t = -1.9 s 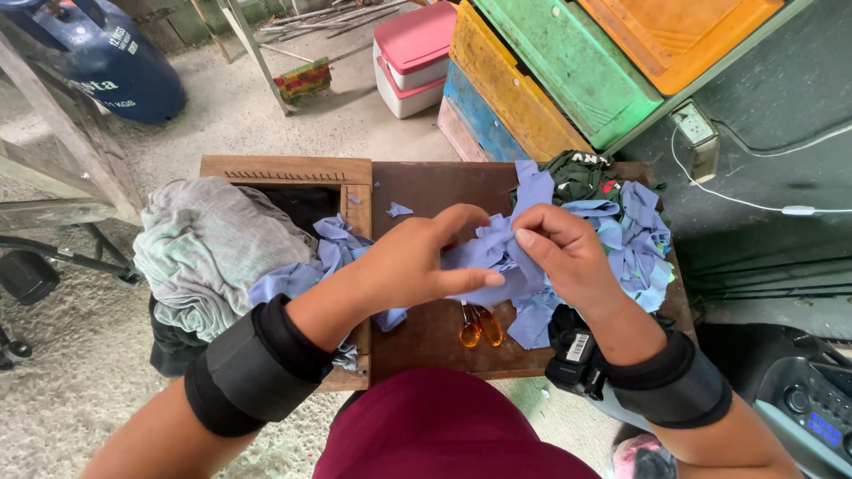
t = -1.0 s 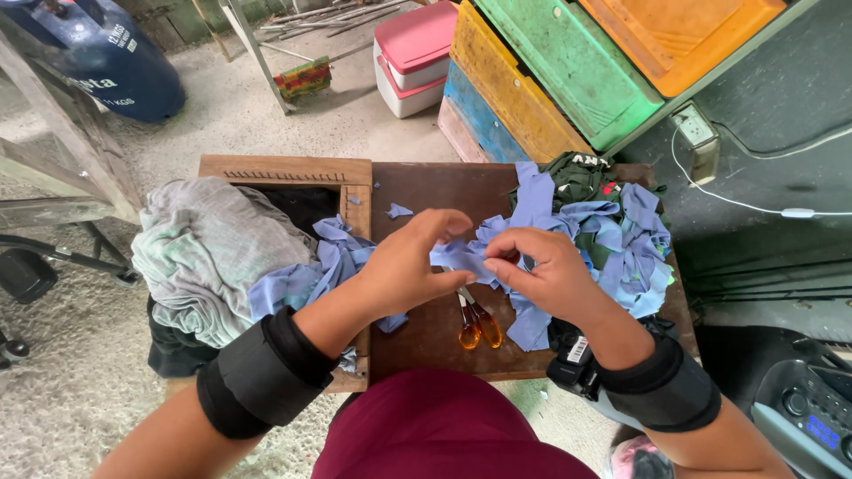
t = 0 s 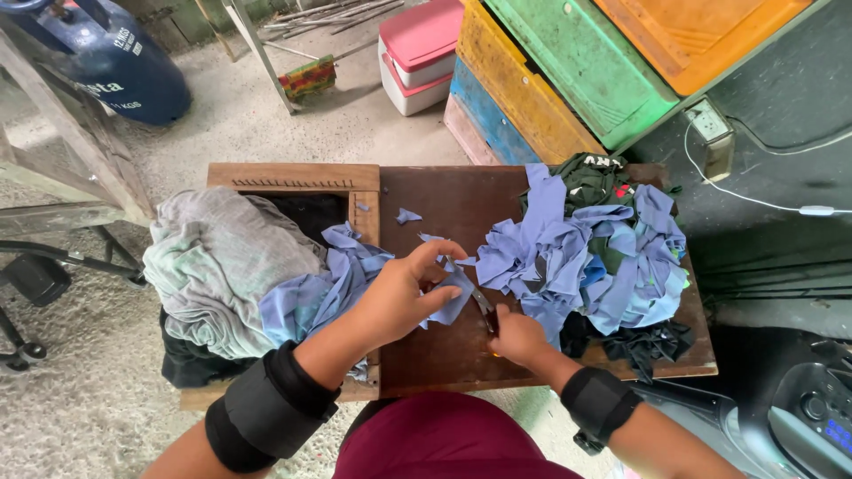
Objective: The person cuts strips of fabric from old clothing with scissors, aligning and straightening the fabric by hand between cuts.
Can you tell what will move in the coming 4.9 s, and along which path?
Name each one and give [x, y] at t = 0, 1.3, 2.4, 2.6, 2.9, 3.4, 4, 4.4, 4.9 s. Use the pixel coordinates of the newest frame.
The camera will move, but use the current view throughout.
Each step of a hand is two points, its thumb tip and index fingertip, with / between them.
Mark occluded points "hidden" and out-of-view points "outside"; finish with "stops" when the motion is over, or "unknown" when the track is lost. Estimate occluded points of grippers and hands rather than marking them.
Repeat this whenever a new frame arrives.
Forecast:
orange-handled scissors: [485, 310] [538, 325] [528, 322] [521, 318] [516, 310] [512, 299] [515, 298] [501, 302] [517, 345]
blue fabric strip: [451, 289] [455, 284] [452, 283] [451, 279] [450, 278] [447, 269] [451, 265] [454, 265] [440, 282]
left hand: [456, 295]/[461, 259] [455, 290]/[473, 268] [462, 290]/[465, 279] [461, 289]/[466, 278] [461, 286]/[465, 275] [460, 270]/[465, 260] [453, 254]/[450, 238] [459, 249]/[461, 234] [434, 279]/[438, 263]
right hand: [495, 337]/[503, 312] [544, 358]/[526, 315] [543, 357]/[515, 318] [536, 352]/[511, 317] [532, 345]/[506, 311] [528, 339]/[508, 306] [521, 322]/[519, 300] [517, 334]/[516, 317] [465, 280]/[451, 272]

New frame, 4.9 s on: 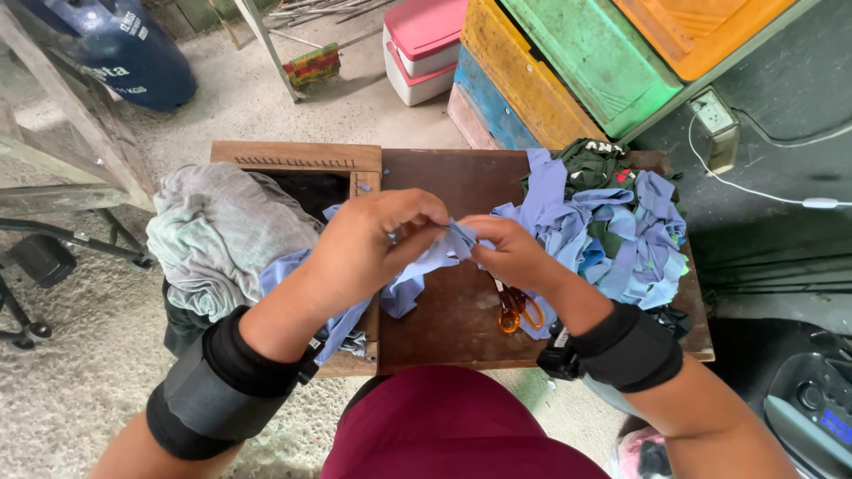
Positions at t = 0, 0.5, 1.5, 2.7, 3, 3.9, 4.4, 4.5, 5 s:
blue fabric strip: [441, 249] [455, 232] [455, 264] [480, 254] [541, 233] [474, 286] [520, 239] [520, 230] [465, 265]
left hand: [435, 237]/[439, 221] [434, 213]/[426, 202] [309, 165]/[297, 167] [472, 269]/[477, 226] [468, 295]/[465, 281] [467, 294]/[464, 289] [432, 302]/[435, 285] [426, 264]/[428, 248] [452, 257]/[459, 237]
right hand: [465, 252]/[452, 245] [515, 262]/[502, 260] [657, 179]/[657, 174] [497, 260]/[491, 250] [647, 177]/[629, 171] [497, 290]/[480, 240] [600, 208]/[605, 206] [622, 213]/[622, 218] [479, 258]/[464, 229]

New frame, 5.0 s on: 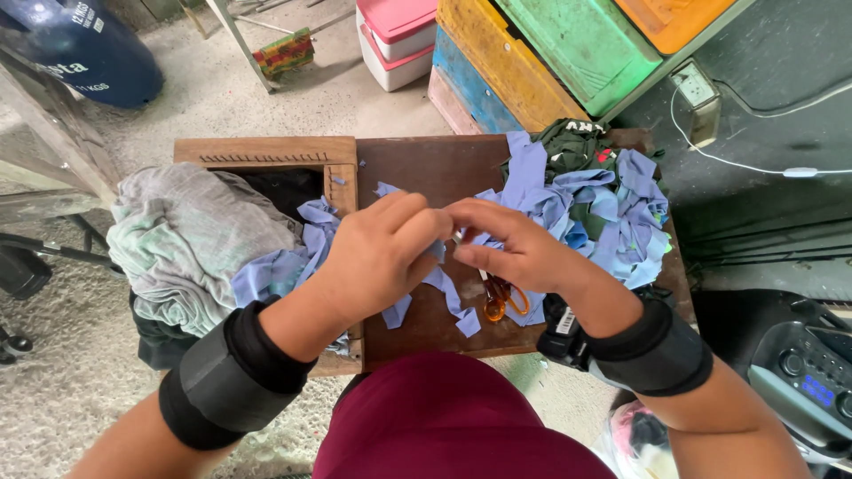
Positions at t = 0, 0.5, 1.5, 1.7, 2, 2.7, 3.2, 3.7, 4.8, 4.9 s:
blue fabric strip: [445, 259] [448, 257] [472, 276] [475, 275] [479, 268] [451, 299] [458, 296] [466, 266] [453, 247] [471, 245]
left hand: [431, 253]/[436, 232] [446, 284]/[432, 251] [448, 286]/[459, 242] [482, 286]/[476, 263] [426, 271]/[420, 261] [461, 291]/[454, 291] [452, 286]/[457, 284] [398, 255]/[401, 256] [464, 234]/[466, 229] [468, 248]/[465, 245]
right hand: [460, 252]/[443, 222] [482, 252]/[492, 235] [516, 266]/[517, 271] [492, 268]/[490, 277] [529, 268]/[525, 266] [473, 292]/[445, 256] [474, 291]/[464, 289] [548, 265]/[543, 266] [498, 252]/[486, 237] [482, 255]/[467, 223]

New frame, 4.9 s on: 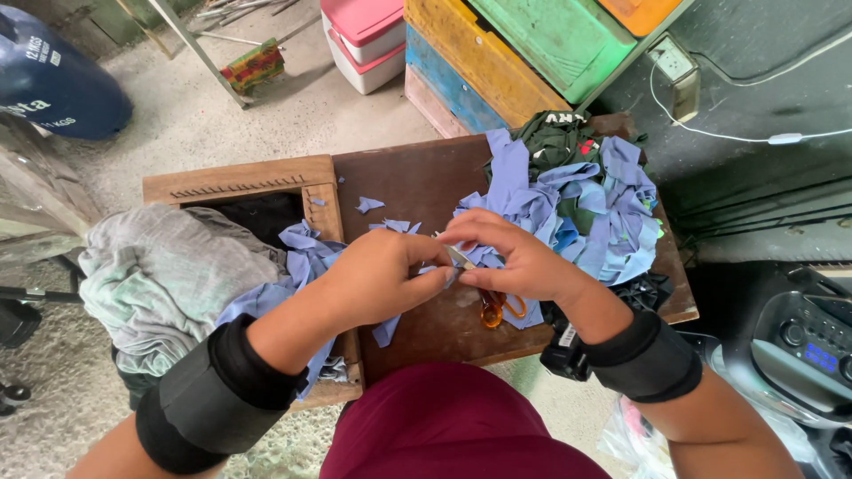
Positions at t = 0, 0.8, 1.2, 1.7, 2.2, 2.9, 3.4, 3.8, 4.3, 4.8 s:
blue fabric strip: [450, 270] [451, 276] [441, 269] [452, 261] [433, 241] [470, 267] [477, 247] [449, 260] stops
left hand: [446, 277]/[444, 271] [442, 277]/[440, 266] [422, 265]/[417, 259] [370, 269]/[371, 262] [318, 238]/[319, 234] [470, 294]/[459, 261] [452, 266]/[461, 250] [453, 280]/[452, 249] [440, 272]/[440, 259] [444, 269]/[441, 263]
right hand: [463, 278]/[445, 247] [458, 279]/[443, 272] [463, 283]/[447, 274] [540, 248]/[525, 241] [548, 241]/[538, 234] [501, 265]/[489, 255] [501, 266]/[491, 238] [489, 262]/[485, 244] [483, 245]/[475, 239] [475, 250]/[466, 212]

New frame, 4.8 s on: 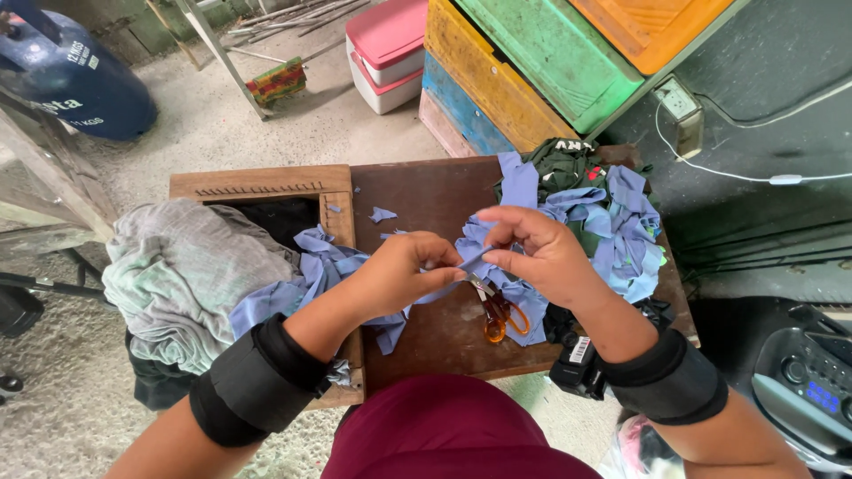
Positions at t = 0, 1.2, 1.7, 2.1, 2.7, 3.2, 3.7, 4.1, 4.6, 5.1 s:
orange-handled scissors: [491, 299] [495, 303] [508, 301] [502, 287] [498, 285] [494, 278] [489, 272] stops
blue fabric strip: [469, 266] [441, 279] [442, 236] [450, 231] [446, 223] [440, 227] [439, 219] [437, 216] [435, 216] [443, 214]
left hand: [459, 276]/[456, 270] [445, 279]/[457, 252] [446, 253]/[451, 203] [452, 250]/[458, 200] [451, 248]/[447, 189] [441, 231]/[434, 227] [441, 227]/[435, 224] [438, 223]/[430, 222] stops
right hand: [490, 259]/[483, 222] [500, 325]/[499, 305] [531, 331]/[508, 300] [518, 332]/[499, 288] [516, 323]/[496, 287] [510, 315]/[497, 276] [503, 316]/[491, 273] stops

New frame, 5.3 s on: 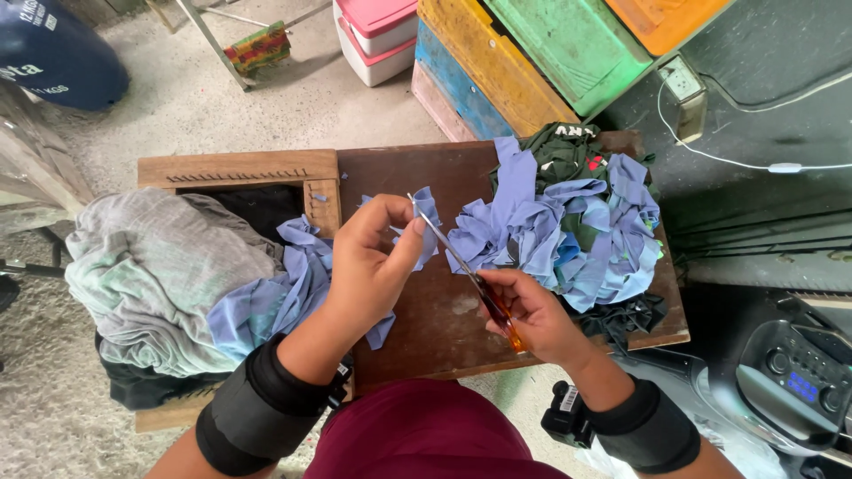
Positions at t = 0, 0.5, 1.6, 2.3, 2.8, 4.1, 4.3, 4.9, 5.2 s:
orange-handled scissors: [478, 279] [483, 283] [485, 280] [489, 290] [487, 296] [475, 292] [471, 294] [477, 260] [467, 288]
blue fabric strip: [425, 220] [436, 225] [438, 231] [434, 245] [429, 251] [418, 262] [415, 265] stops
left hand: [420, 224]/[416, 222] [434, 233]/[428, 231] [435, 238]/[432, 235] [439, 241]/[422, 220] [427, 256]/[435, 229] [419, 257]/[423, 233] [419, 264]/[420, 249] [418, 271]/[418, 260] [420, 255]/[420, 243]
right hand: [490, 325]/[482, 278] [497, 323]/[487, 278] [498, 324]/[487, 274] [513, 326]/[491, 287] [508, 339]/[488, 292] [502, 331]/[479, 295] [500, 333]/[476, 299] [495, 294]/[477, 261] [477, 314]/[482, 293]

